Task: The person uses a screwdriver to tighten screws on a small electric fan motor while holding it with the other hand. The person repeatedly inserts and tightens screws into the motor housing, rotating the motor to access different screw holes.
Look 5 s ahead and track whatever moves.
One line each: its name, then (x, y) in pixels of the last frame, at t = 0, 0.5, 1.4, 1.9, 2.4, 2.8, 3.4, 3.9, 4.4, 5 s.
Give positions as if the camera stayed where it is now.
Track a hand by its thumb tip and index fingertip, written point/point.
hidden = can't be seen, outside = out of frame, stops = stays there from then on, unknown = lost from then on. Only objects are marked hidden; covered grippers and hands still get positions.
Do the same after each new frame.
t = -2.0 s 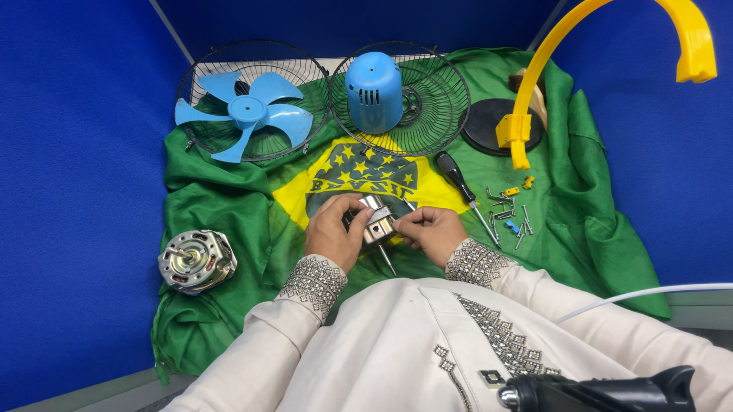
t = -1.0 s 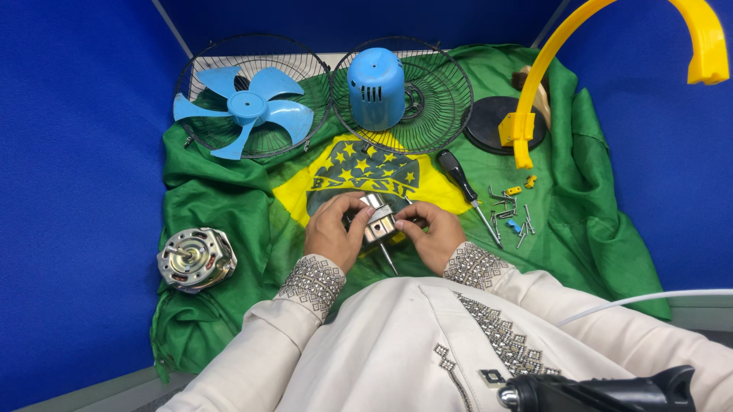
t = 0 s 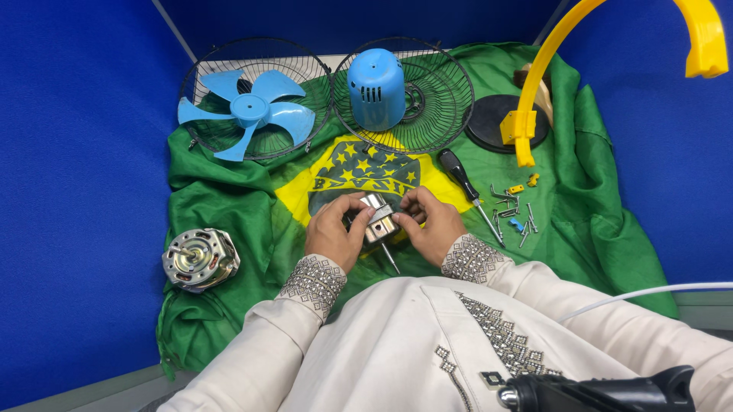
left hand: (370, 211)/(362, 209) (371, 226)/(360, 224) (371, 195)/(366, 193) (373, 193)/(367, 191) (379, 199)/(369, 202) (377, 199)/(369, 204) (372, 201)/(369, 200) (373, 204)/(374, 201) (372, 203)/(363, 203) (371, 202)/(363, 203)

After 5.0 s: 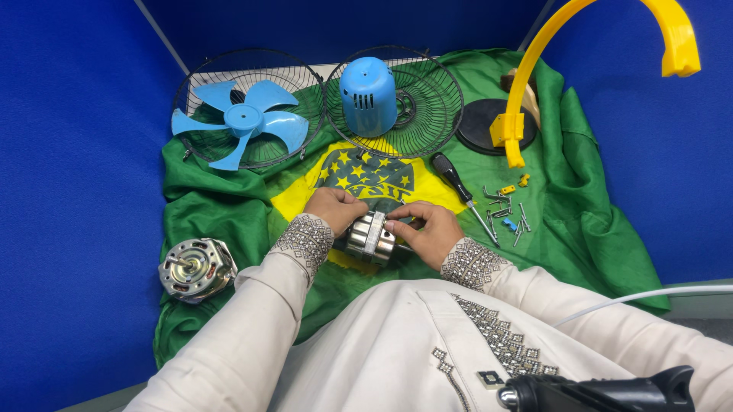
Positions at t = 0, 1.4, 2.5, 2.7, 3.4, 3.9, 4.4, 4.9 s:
left hand: (365, 209)/(357, 211) (368, 207)/(363, 207) (367, 207)/(365, 205) (367, 206)/(364, 205) (363, 202)/(363, 205) (354, 196)/(352, 195) (343, 226)/(346, 218) (346, 212)/(344, 206)

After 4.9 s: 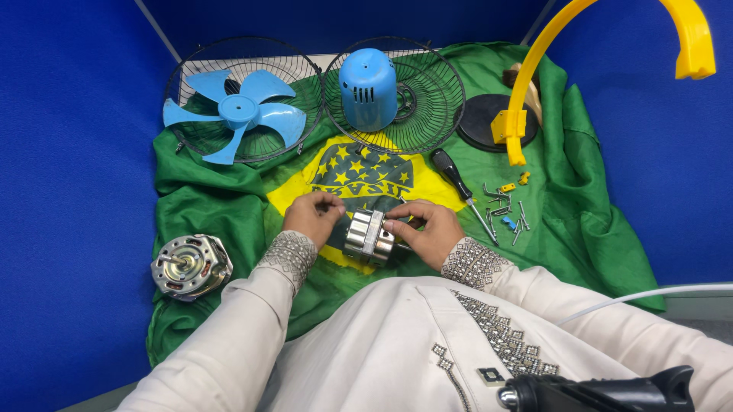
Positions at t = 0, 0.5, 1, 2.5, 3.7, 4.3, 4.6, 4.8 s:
left hand: (344, 210)/(342, 204) (365, 210)/(366, 207) (365, 208)/(365, 207) (366, 205)/(365, 205) (368, 207)/(364, 207) (368, 205)/(361, 205) (367, 209)/(366, 207) (365, 211)/(367, 208)

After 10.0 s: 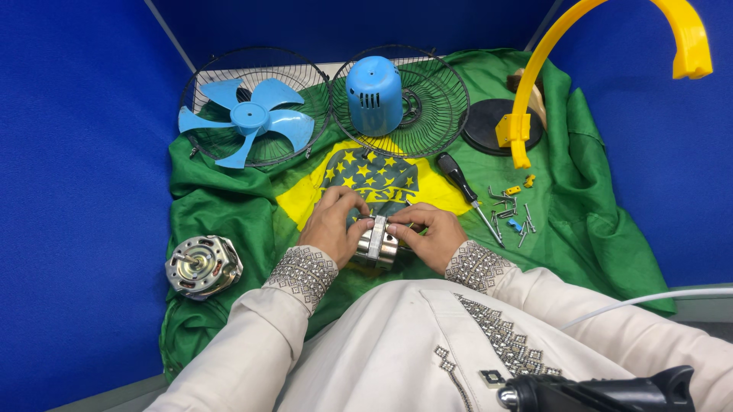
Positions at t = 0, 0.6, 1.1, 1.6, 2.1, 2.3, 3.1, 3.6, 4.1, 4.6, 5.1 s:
screwdriver with black and red patterned handle: hidden hidden hidden hidden (435, 225) (435, 225) (446, 239) (440, 244) (436, 246) stops
left hand: (368, 225)/(364, 210) (369, 227)/(367, 214) (368, 225)/(367, 209) (367, 225)/(368, 216) (390, 232)/(368, 198) (400, 253)/(369, 202) (378, 244)/(355, 198) (381, 248)/(361, 205) stops
right hand: (392, 232)/(392, 222) (392, 232)/(392, 222) (391, 232)/(392, 222) (392, 232)/(391, 222) (415, 234)/(419, 218) (433, 263)/(436, 239) (461, 263)/(464, 237) (457, 266)/(453, 242) (452, 271)/(450, 245) (460, 254)/(456, 241) (469, 255)/(464, 260)

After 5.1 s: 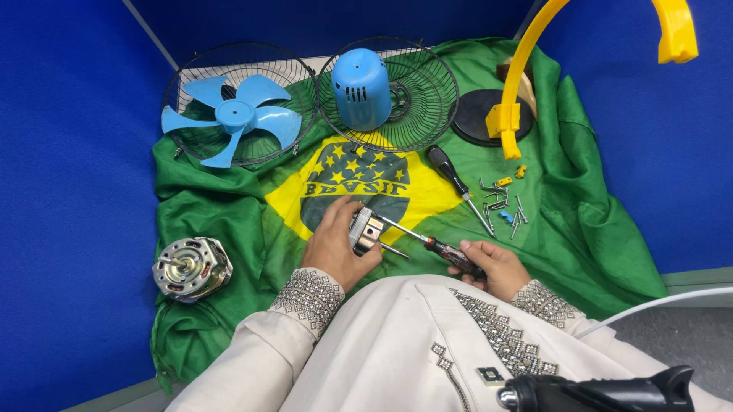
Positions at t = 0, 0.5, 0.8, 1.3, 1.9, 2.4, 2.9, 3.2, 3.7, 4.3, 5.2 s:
small silver fan motor with long shaft: (365, 231) (365, 231) (364, 230) (365, 230) (365, 229) (365, 226) (365, 227) (364, 226) (362, 225) (362, 223) (352, 217)
screwdriver with black and red patterned handle: (431, 244) (432, 244) (430, 240) (430, 244) (430, 240) (428, 241) (427, 243) (427, 239) (423, 245) (421, 238) (413, 235)
left hand: (375, 246)/(359, 203) (375, 248)/(359, 203) (375, 247)/(358, 203) (375, 247)/(360, 203) (373, 243)/(354, 203) (372, 238)/(357, 203) (373, 240)/(355, 204) (372, 240)/(354, 202) (369, 240)/(353, 200) (368, 239)/(351, 196) (370, 234)/(344, 193)
right hand: (464, 248)/(459, 253) (459, 246)/(457, 271) (461, 255)/(461, 253) (455, 255)/(455, 257) (447, 262)/(456, 246) (442, 259)/(449, 249) (438, 263)/(443, 245) (438, 255)/(441, 242) (437, 247)/(437, 256) (432, 245)/(426, 245) (432, 249)/(420, 239)

